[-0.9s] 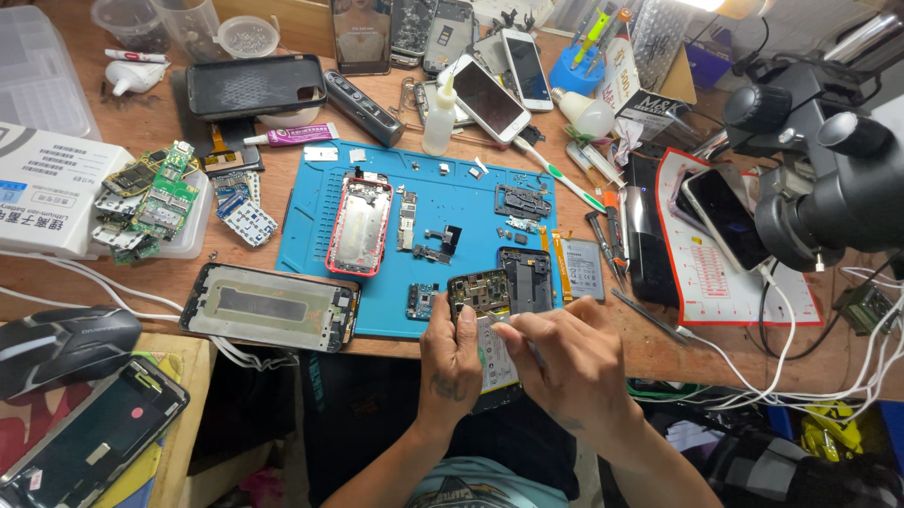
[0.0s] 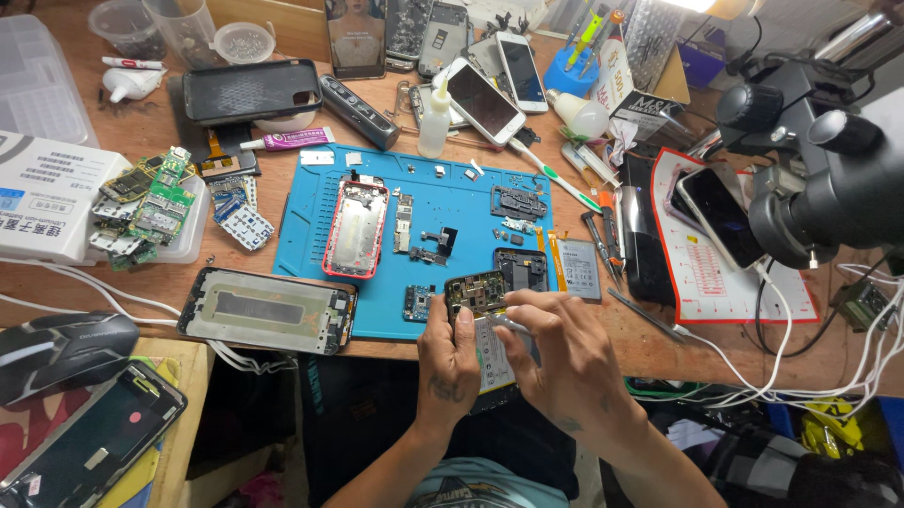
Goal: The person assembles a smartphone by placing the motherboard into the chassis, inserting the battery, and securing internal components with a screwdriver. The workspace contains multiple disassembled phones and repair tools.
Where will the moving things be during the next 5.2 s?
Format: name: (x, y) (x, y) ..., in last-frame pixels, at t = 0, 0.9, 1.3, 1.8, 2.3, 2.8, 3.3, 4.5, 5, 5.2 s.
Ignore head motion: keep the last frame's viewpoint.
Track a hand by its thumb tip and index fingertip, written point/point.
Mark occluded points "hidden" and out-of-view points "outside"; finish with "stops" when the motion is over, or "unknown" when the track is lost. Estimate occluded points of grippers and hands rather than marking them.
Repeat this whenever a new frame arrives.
silver precision screwdriver with red cap: (517, 326) (580, 323) (590, 336) (574, 337) (582, 332) (574, 327) (526, 320) (506, 326) (489, 326) (476, 326)
right hand: (501, 336)/(521, 317) (555, 327)/(589, 311) (574, 335)/(598, 325) (561, 342)/(586, 332) (566, 335)/(592, 324) (555, 332)/(588, 317) (515, 331)/(540, 313) (485, 336)/(511, 317) (486, 337)/(494, 314) (469, 333)/(475, 315)

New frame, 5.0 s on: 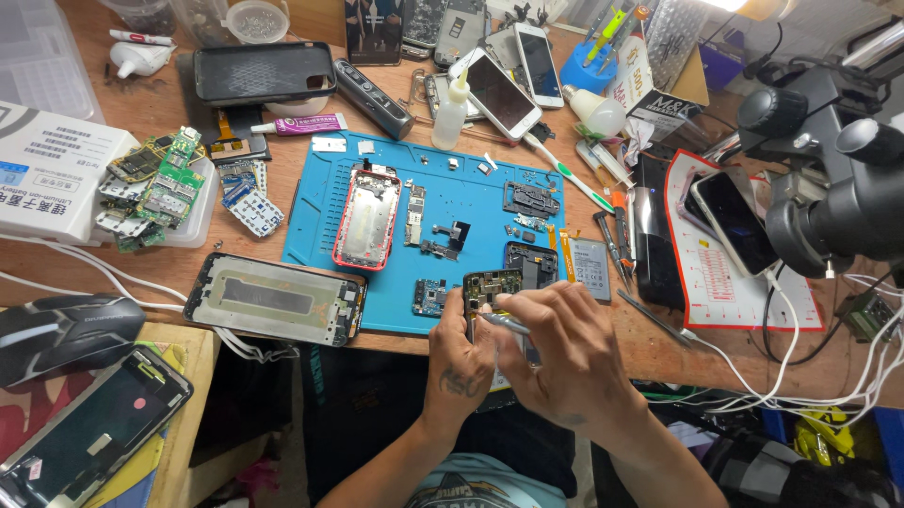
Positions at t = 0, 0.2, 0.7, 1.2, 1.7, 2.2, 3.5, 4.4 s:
silver precision screwdriver with red cap: (511, 325) (497, 324) (495, 323) (644, 329) (639, 326) (651, 320) stops
black plastic motherboard cover: (531, 260) (531, 260) (531, 260) (531, 260) (531, 260) (531, 260) (558, 259) (486, 287)
left hand: (488, 313)/(489, 306) (485, 318)/(490, 304) (486, 308)/(488, 307) (470, 302)/(478, 298) (473, 302)/(480, 302) (477, 305)/(481, 302) (485, 305)/(485, 298) (485, 307)/(490, 296)
right hand: (504, 335)/(514, 311) (486, 330)/(494, 311) (494, 341)/(515, 327) (636, 332)/(656, 333) (638, 327)/(643, 319) (565, 286)/(569, 268) (556, 281)/(573, 219) (497, 295)/(501, 275)

